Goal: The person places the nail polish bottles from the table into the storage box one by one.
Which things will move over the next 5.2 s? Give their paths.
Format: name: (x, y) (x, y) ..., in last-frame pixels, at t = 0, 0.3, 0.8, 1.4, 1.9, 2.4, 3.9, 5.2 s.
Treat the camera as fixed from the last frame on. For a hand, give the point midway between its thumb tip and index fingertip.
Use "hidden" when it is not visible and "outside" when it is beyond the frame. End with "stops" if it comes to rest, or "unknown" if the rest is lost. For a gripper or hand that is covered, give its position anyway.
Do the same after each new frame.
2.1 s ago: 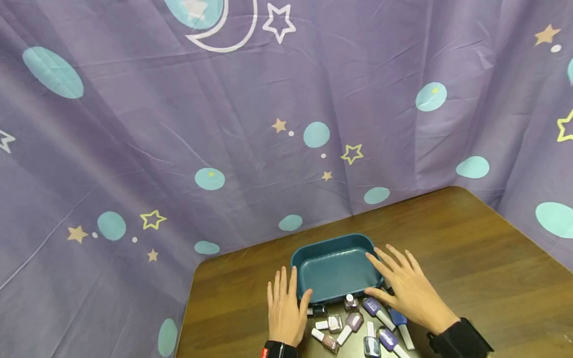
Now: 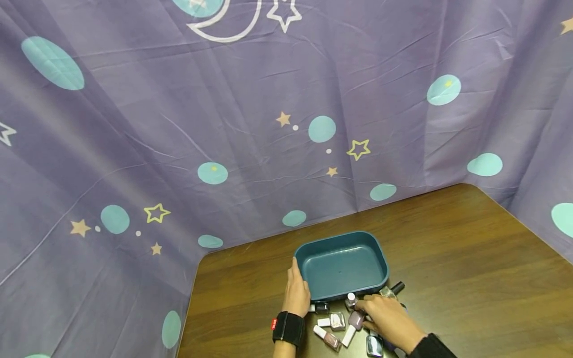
mauve nail polish bottle with white cap: (354, 325) (352, 325) (351, 328) (350, 331) (347, 319) (347, 293) (359, 272) (366, 269)
right hand: (353, 319) (356, 318) (352, 321) (350, 333) (342, 320) (341, 295) (350, 278) (350, 270)

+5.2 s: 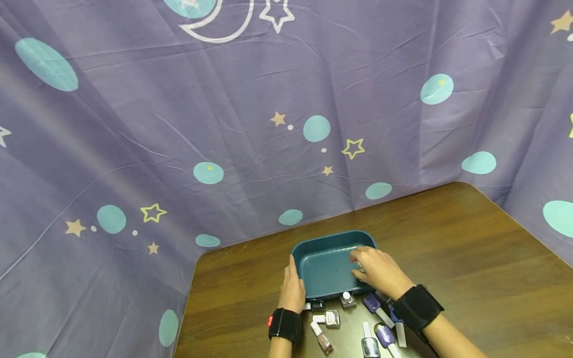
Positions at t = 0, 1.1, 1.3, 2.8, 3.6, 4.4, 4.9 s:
dark glitter nail polish bottle with white cap: (347, 300) hidden hidden (344, 301) (347, 300) (345, 281) (346, 272)
right hand: (344, 268) (328, 299) (328, 305) (336, 303) (341, 301) (334, 282) (335, 273)

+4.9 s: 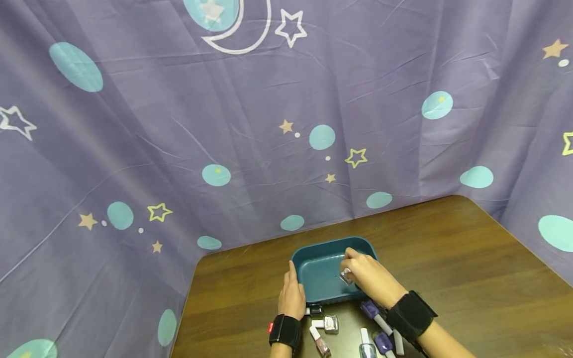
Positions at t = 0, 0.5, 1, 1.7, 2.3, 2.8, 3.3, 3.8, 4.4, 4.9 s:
right hand: (336, 277) (338, 284) (336, 287) (334, 282) (313, 296) (311, 313) (309, 318) (305, 320) (308, 324) (309, 323)

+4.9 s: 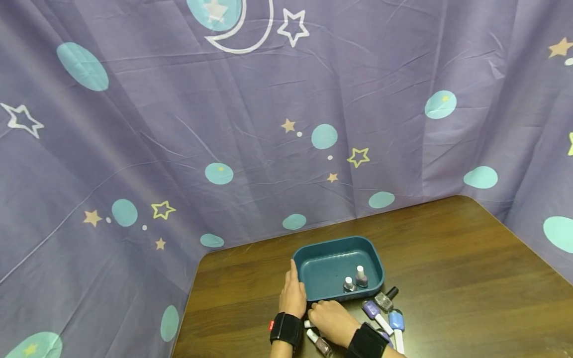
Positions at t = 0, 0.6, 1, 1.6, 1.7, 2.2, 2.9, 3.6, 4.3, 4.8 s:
black nail polish bottle with white cap: hidden (312, 320) (317, 308) (321, 288) (321, 288) (325, 290) (328, 291) stops
right hand: (310, 322) (311, 320) (311, 309) (311, 287) (312, 287) (319, 289) (321, 289) (303, 305) (315, 329) (315, 329)

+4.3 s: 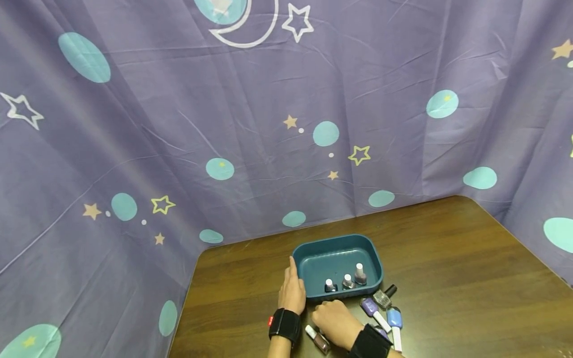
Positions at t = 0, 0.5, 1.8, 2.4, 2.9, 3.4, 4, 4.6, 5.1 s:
right hand: (314, 325) (314, 326) (293, 286) (293, 284) (296, 287) (298, 289) (298, 287) (289, 288) (290, 300)

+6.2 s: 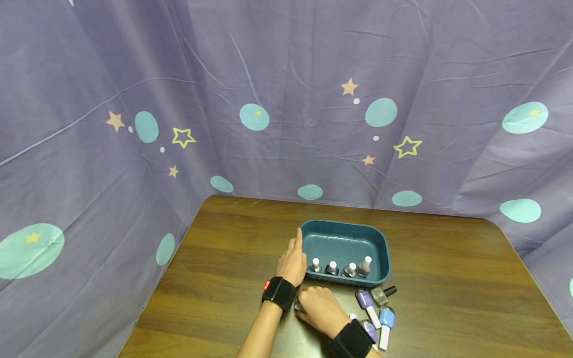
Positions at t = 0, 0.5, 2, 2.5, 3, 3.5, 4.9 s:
rose-brown nail polish bottle with white cap: (300, 309) (300, 309) (319, 267) (327, 252) (325, 252) (322, 259) (324, 263)
right hand: (294, 310) (295, 311) (308, 265) (317, 252) (314, 252) (312, 254) (321, 251)

